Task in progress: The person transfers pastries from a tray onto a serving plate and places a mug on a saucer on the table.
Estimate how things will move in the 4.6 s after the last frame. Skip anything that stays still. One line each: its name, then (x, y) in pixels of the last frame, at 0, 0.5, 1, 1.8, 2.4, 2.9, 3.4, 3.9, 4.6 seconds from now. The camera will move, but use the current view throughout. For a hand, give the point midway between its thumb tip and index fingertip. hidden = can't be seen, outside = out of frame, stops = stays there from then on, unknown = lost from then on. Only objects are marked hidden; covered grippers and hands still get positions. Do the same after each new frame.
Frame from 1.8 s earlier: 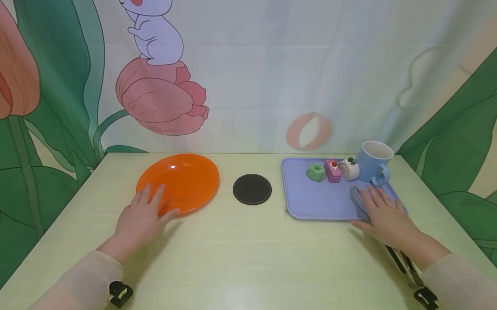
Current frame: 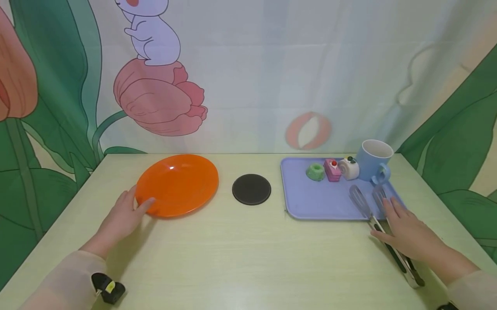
metal tongs with black grips: (386, 232) (386, 232) (386, 232) (386, 232) (386, 229) (385, 226) (385, 223) (381, 218) (365, 213)
left hand: (154, 188) (146, 188) (144, 187) (145, 190) (151, 199) (157, 202) (159, 203) stops
right hand: (366, 210) (367, 212) (370, 214) (372, 214) (373, 214) (376, 214) (378, 221) (372, 218) (356, 209)

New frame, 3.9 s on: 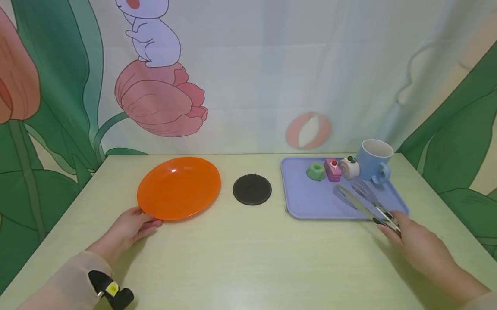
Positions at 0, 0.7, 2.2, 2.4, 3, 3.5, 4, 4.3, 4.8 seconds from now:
metal tongs with black grips: (379, 214) (364, 208) (344, 189) (344, 190) (341, 188) (339, 186) (338, 186) (334, 186) (332, 185)
right hand: (373, 217) (356, 209) (344, 194) (344, 193) (340, 193) (339, 192) (337, 194) (333, 192) (332, 194)

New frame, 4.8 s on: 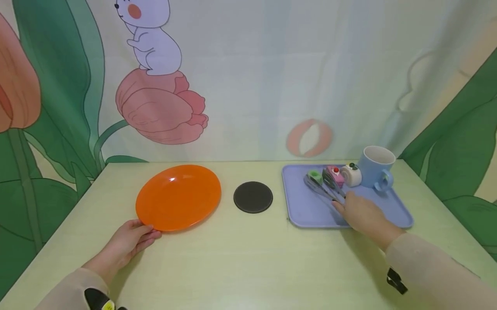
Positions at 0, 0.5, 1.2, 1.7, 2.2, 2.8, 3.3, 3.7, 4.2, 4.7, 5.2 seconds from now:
metal tongs with black grips: (334, 192) (334, 193) (338, 194) (337, 193) (340, 194) (338, 192) (332, 190) (330, 191) (327, 191) (324, 191) (320, 191)
green ring-shaped pastry: (315, 177) (315, 177) (315, 177) (315, 177) (317, 178) (314, 176) (309, 175) (306, 175) (304, 177) (300, 176) (296, 176)

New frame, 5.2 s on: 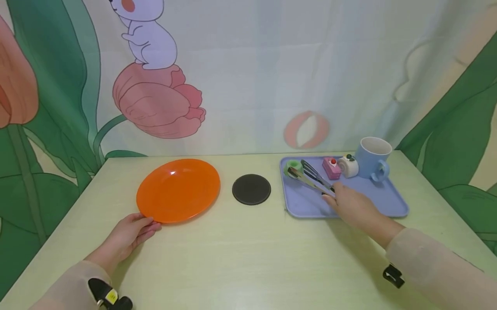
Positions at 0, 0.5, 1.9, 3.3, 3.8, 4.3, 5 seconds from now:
metal tongs with black grips: (317, 183) (315, 183) (301, 184) (289, 185) (285, 184) (280, 183) (273, 182)
green ring-shaped pastry: (293, 168) (290, 169) (277, 169) (265, 171) (261, 172) (256, 171) (249, 172)
right hand: (324, 193) (321, 193) (310, 194) (300, 194) (296, 194) (291, 193) (284, 193)

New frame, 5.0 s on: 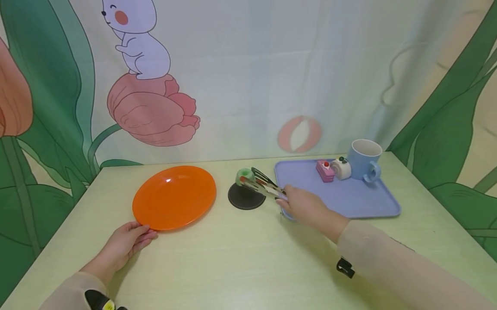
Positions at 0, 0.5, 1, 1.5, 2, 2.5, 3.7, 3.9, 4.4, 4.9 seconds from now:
metal tongs with black grips: (268, 187) (263, 187) (259, 188) (255, 188) (247, 189) (242, 189) (227, 189) (224, 189) (221, 190) (216, 191)
green ring-shaped pastry: (245, 177) (240, 177) (235, 178) (231, 179) (224, 180) (219, 179) (205, 182) (201, 182) (198, 183) (194, 184)
right hand: (280, 197) (275, 196) (270, 196) (267, 197) (260, 196) (255, 195) (242, 196) (239, 196) (235, 197) (232, 197)

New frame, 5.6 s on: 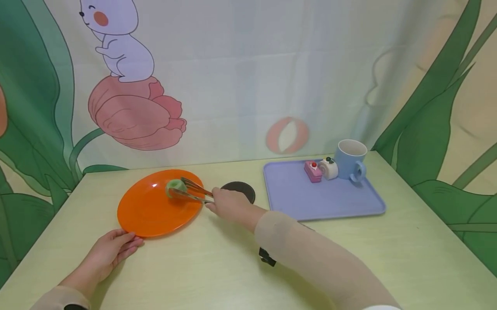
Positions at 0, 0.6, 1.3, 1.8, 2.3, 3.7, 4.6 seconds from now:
metal tongs with black grips: (198, 194) (190, 195) (186, 196) (183, 198) (179, 198) (169, 201) (168, 202)
green ring-shaped pastry: (175, 188) (166, 189) (164, 193) (159, 194) (156, 195) (149, 199) (148, 199)
right hand: (215, 200) (208, 200) (206, 203) (202, 203) (198, 203) (189, 205) (188, 205)

